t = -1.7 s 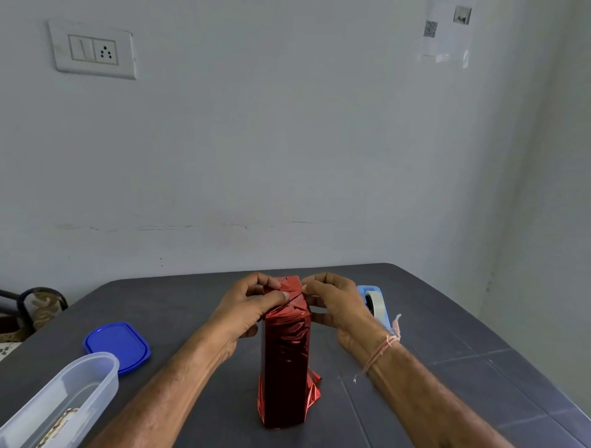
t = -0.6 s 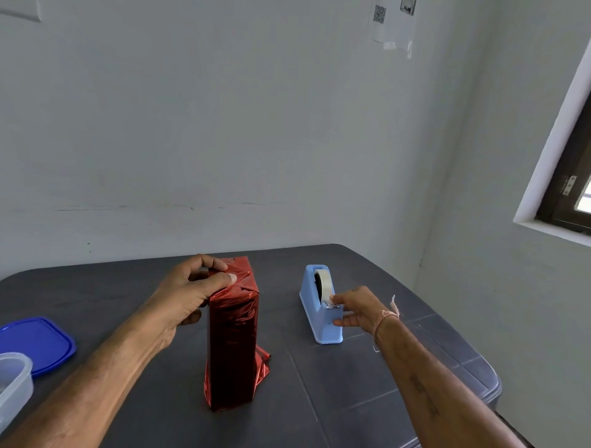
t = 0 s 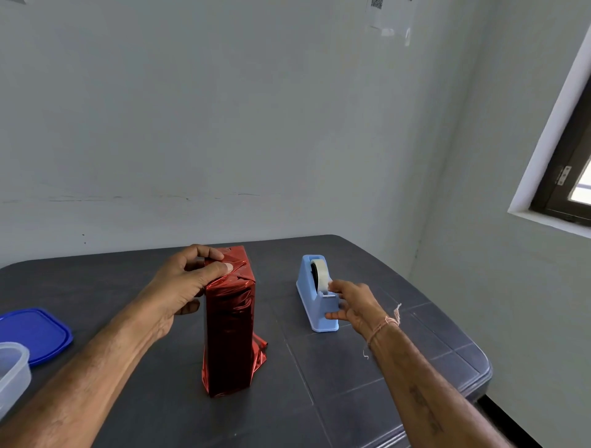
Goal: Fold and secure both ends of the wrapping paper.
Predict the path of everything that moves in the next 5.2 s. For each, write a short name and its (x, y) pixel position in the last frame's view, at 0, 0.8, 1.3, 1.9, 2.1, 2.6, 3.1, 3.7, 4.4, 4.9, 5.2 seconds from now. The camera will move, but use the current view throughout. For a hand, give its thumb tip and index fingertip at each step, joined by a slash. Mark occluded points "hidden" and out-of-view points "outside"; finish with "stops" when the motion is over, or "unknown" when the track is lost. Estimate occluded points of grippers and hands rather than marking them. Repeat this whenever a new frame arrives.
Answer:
piece of clear tape: hidden (329, 300) (330, 303) (335, 313) (299, 271) (225, 249) (222, 254) (237, 232) (256, 235) (255, 234) (241, 236)
right hand: (326, 288)/(328, 293) (329, 303)/(331, 309) (331, 306)/(328, 313) (333, 314)/(328, 322) (297, 269)/(296, 287) (228, 248)/(247, 251) (225, 253)/(247, 257) (229, 231)/(247, 243) (236, 254)/(257, 239) (243, 248)/(255, 240) (245, 230)/(247, 242)

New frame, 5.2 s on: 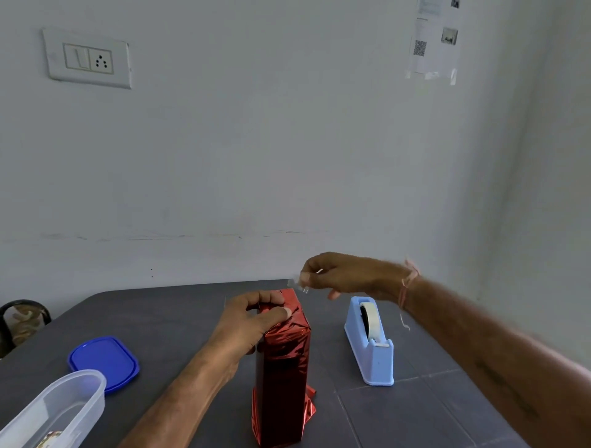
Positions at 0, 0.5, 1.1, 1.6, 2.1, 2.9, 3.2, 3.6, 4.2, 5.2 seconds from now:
box wrapped in shiny red paper: (283, 369) (280, 367) (281, 366) (283, 363) (284, 359) (286, 360) (285, 361) (284, 367) (271, 355) (279, 358)
piece of clear tape: (296, 283) (288, 294) (287, 304) (290, 305) (291, 305) (292, 306) (292, 306) (292, 306) hidden hidden
left hand: (291, 306)/(288, 297) (292, 308)/(287, 295) (295, 309)/(288, 297) (295, 312)/(289, 299) (292, 310)/(286, 298) (292, 310)/(288, 298) (292, 307)/(288, 297) (291, 304)/(285, 296) (271, 308)/(253, 298) (265, 346)/(249, 310)
right hand: (299, 275)/(301, 286) (286, 293)/(294, 291) (315, 283)/(322, 272) (294, 302)/(311, 293) (290, 294)/(296, 326) (308, 282)/(298, 311) (297, 296)/(294, 317) (290, 335)/(299, 304) (313, 328)/(293, 348) (301, 352)/(309, 307)

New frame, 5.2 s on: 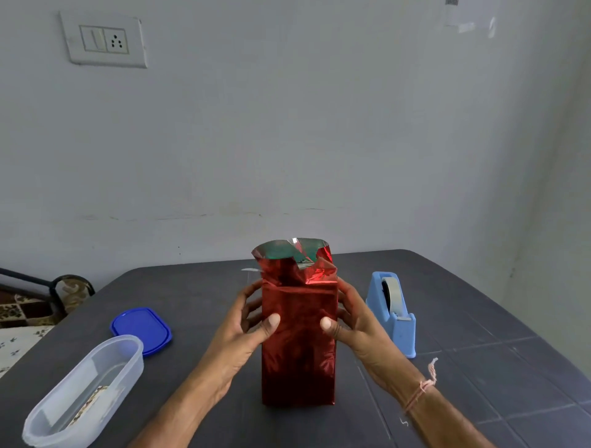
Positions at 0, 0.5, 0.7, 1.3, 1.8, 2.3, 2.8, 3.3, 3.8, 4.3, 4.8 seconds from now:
box wrapped in shiny red paper: (298, 328) (298, 327) (302, 328) (301, 316) (286, 316) (297, 324) stops
left hand: (284, 316)/(268, 282) (342, 279)/(313, 273) (346, 267)/(341, 268) (320, 293)/(257, 270) (276, 308)/(260, 281) (280, 326)/(277, 283) (273, 331)/(273, 278) (284, 316)/(264, 254) (337, 265)/(307, 250) (329, 261)/(315, 271) (337, 228)/(326, 235)
right hand: (320, 322)/(328, 280) (314, 331)/(326, 279) (316, 336)/(331, 282) (289, 340)/(332, 288) (310, 327)/(310, 291) (273, 282)/(293, 273) (284, 219)/(287, 232) (318, 302)/(343, 243) (304, 317)/(321, 267) (305, 317)/(320, 269) (305, 319)/(319, 278)

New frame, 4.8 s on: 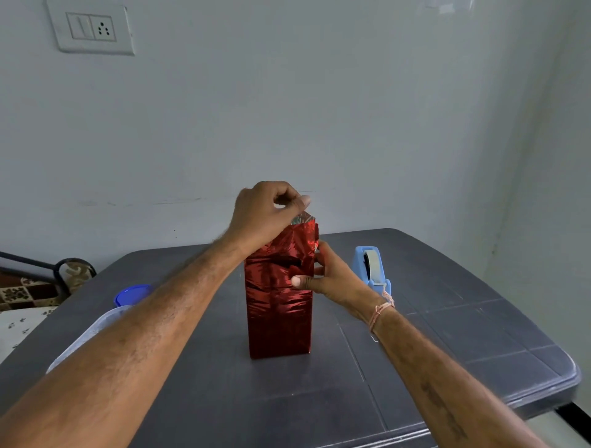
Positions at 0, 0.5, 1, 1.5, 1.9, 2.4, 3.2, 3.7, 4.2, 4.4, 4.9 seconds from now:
left hand: (312, 198)/(304, 206) (271, 268)/(256, 235) (271, 270)/(254, 227) (271, 274)/(266, 238) (271, 275)/(269, 243) (266, 275)/(266, 250) (280, 222)/(279, 225) (277, 208)/(278, 202) (278, 213)/(283, 209) (280, 203)/(279, 209) (264, 201)/(262, 209)
right hand: (288, 281)/(301, 247) (289, 277)/(302, 239) (299, 268)/(300, 229) (297, 274)/(290, 246) (293, 275)/(287, 248) (286, 284)/(282, 248) (293, 301)/(276, 254) stops

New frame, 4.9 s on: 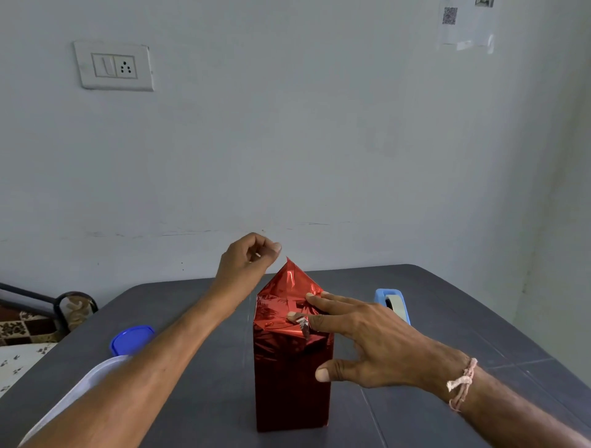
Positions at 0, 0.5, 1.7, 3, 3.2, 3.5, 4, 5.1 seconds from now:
left hand: (277, 245)/(275, 253) (283, 334)/(276, 307) (305, 329)/(299, 320) (289, 317)/(289, 284) (292, 313)/(296, 266) (294, 305)/(292, 274) (299, 303)/(307, 286) (301, 333)/(302, 288)
right hand: (312, 375)/(293, 309) (311, 366)/(304, 276) (305, 349)/(292, 292) (307, 362)/(286, 301) (309, 363)/(287, 301) (306, 366)/(284, 303) (305, 373)/(283, 308) (300, 371)/(289, 302)

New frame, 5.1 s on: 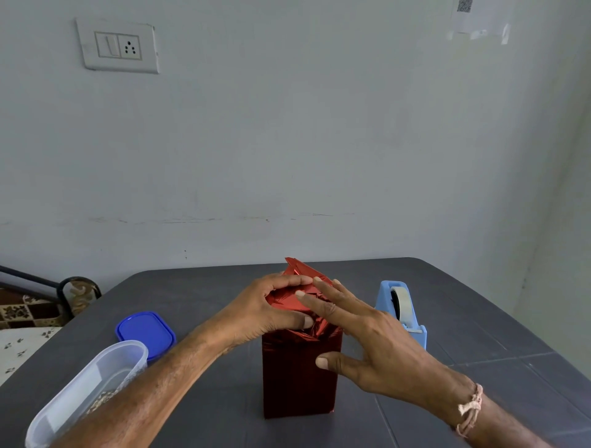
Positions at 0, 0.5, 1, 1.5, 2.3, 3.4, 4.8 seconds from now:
piece of clear tape: hidden hidden hidden hidden (413, 332) (413, 337) (334, 272)
right hand: (312, 359)/(303, 290) (394, 297)/(394, 285) (409, 315)/(418, 326) (409, 320)/(417, 324) (413, 336)/(416, 340) (413, 339)/(411, 346) (336, 269)/(340, 285)

